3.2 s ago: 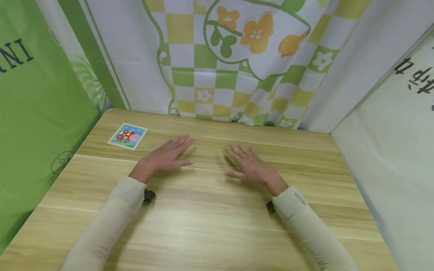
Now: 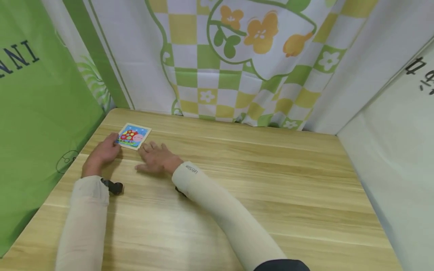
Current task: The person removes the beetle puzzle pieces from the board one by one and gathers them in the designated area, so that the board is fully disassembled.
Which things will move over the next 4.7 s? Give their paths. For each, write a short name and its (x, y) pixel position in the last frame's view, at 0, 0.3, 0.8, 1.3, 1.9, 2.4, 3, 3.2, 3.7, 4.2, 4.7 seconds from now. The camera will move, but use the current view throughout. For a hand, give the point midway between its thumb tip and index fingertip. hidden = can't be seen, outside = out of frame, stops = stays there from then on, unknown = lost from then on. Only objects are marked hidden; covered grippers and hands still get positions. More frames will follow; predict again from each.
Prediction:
wooden beetle puzzle board: (133, 136) (134, 136) (133, 136) (138, 138) (159, 146) (178, 150) (194, 156) (199, 158) (202, 160) stops
left hand: (123, 138) (125, 139) (125, 140) (129, 143) (148, 150) (165, 154) (180, 160) (184, 163) (186, 166) (189, 164) (207, 169)

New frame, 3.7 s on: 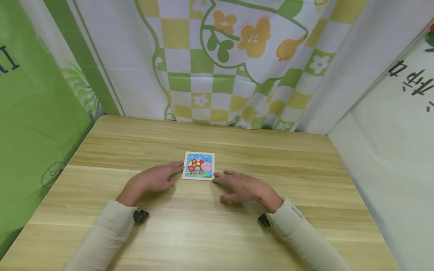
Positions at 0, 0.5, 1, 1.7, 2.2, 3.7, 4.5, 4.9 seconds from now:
left hand: (182, 171) (184, 170) (204, 174) (206, 173) stops

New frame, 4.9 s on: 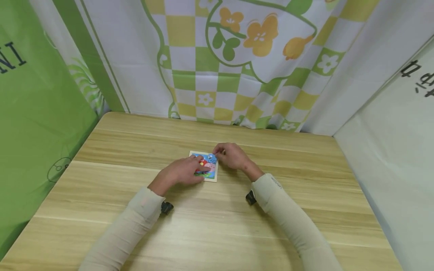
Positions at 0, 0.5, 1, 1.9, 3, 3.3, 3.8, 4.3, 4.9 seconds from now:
blue corner puzzle piece: (213, 158) (218, 158) (243, 161) (279, 156) (286, 154) stops
right hand: (218, 155) (224, 154) (248, 156) (284, 151) (290, 150) (290, 151) (288, 149) (269, 144) (238, 149)

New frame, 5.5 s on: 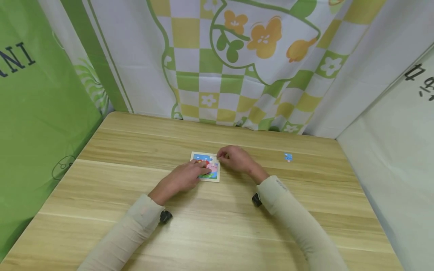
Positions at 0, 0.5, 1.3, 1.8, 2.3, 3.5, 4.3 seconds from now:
blue and red puzzle piece: (205, 158) (205, 158) (205, 158) (205, 158) (205, 157) (206, 157) (220, 158)
right hand: (221, 159) (216, 158) (215, 159) (215, 157) (214, 155) (213, 155) (229, 154)

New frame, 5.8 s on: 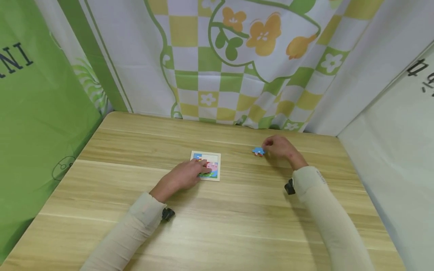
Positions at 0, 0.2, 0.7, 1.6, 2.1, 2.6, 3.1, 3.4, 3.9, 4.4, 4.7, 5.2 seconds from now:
right hand: (265, 147) (265, 147) (265, 147) (265, 147) (263, 147) (250, 147) (230, 152) (218, 155) (210, 157) (207, 159) stops

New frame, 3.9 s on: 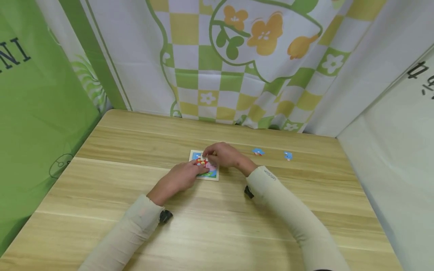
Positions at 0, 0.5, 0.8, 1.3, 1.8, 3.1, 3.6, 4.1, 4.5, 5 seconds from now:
blue and yellow puzzle piece: (197, 156) (197, 156) (197, 156) (196, 156) (196, 156) (222, 150) (233, 149) stops
right hand: (209, 157) (206, 158) (205, 158) (204, 157) (202, 158) (228, 150) (239, 149) stops

